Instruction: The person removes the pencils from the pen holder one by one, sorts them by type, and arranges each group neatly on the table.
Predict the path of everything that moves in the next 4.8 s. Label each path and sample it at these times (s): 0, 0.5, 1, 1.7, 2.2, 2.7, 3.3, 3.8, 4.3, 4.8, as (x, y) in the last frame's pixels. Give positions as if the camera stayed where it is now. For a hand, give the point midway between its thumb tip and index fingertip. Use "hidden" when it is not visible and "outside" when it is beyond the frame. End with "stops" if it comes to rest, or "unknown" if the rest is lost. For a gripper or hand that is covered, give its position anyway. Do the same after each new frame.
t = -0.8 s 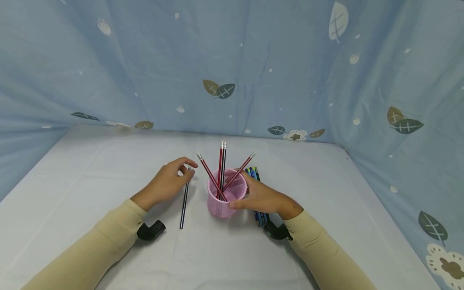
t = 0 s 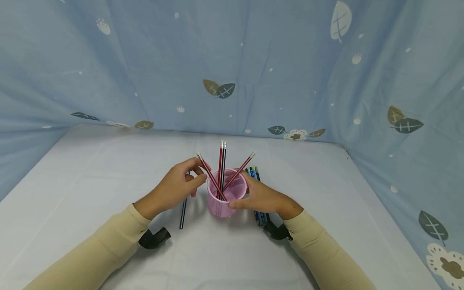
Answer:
red pencil with white eraser: (212, 178) (211, 178) (210, 179) (207, 175) (203, 168) (198, 166) (194, 165) (194, 163) (192, 163) (186, 165)
left hand: (206, 175) (208, 179) (207, 179) (204, 172) (199, 164) (194, 161) (189, 159) (190, 153) (185, 155) (184, 145)

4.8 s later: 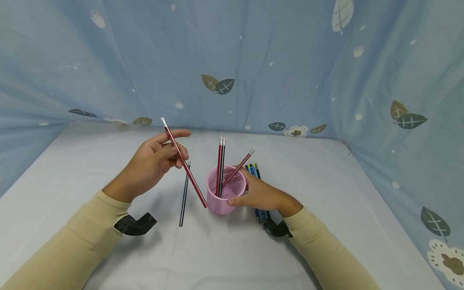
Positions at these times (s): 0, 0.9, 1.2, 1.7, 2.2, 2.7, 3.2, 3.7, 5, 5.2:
red pencil with white eraser: (184, 163) (187, 173) (185, 174) (181, 174) (182, 180) (182, 186) (181, 189) (181, 192) (181, 208) (181, 208)
left hand: (182, 141) (187, 152) (186, 154) (186, 156) (185, 162) (184, 168) (183, 170) (182, 171) (191, 163) (195, 163)

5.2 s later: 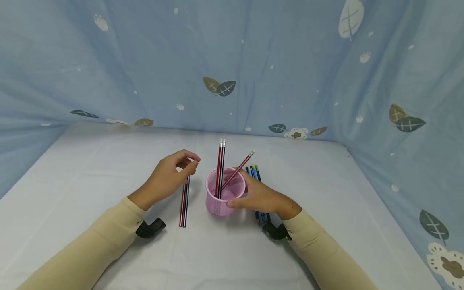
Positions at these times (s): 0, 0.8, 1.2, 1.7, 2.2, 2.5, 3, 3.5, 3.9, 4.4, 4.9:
red pencil with white eraser: (218, 168) (218, 168) (218, 168) (218, 169) (217, 168) (218, 169) (216, 168) (214, 166) (212, 165) stops
left hand: (196, 164) (218, 163) (218, 167) (218, 168) (218, 168) (218, 168) (217, 167) (215, 162) (213, 162) (211, 163) (209, 160)

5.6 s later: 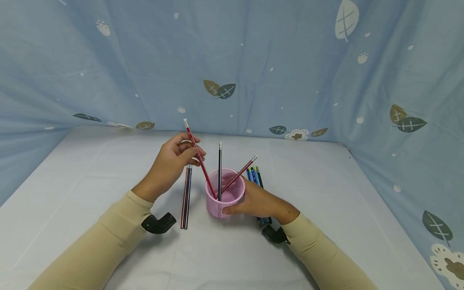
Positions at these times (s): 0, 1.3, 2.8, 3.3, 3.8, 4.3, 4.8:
red pencil with white eraser: (200, 159) (188, 150) (182, 179) (181, 183) (181, 187) (180, 191) (180, 193)
left hand: (196, 145) (182, 136) (184, 167) stops

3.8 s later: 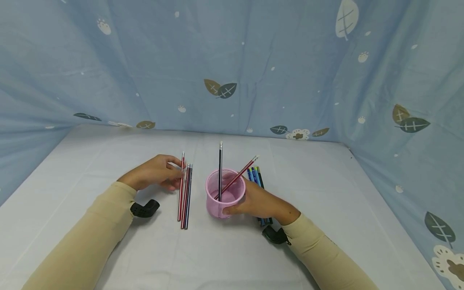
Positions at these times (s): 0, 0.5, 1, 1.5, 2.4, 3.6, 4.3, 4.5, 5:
red pencil with white eraser: (181, 187) (180, 191) (181, 193) (183, 197) (182, 205) stops
left hand: (181, 173) (181, 173) (182, 170) (183, 171) (199, 156) (219, 170) stops

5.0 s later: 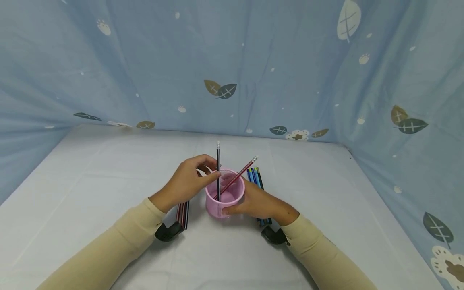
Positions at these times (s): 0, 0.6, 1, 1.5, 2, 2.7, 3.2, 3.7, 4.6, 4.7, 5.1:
dark blue pencil with white eraser: (218, 171) (215, 167) (213, 164) (207, 158) (198, 153) (190, 151) (190, 151) (187, 151) (183, 160) (182, 162) (179, 172)
left hand: (218, 171) (214, 165) (213, 162) (206, 152) (195, 141) (186, 140) (185, 142) (184, 141) (180, 150) (180, 152) (179, 162)

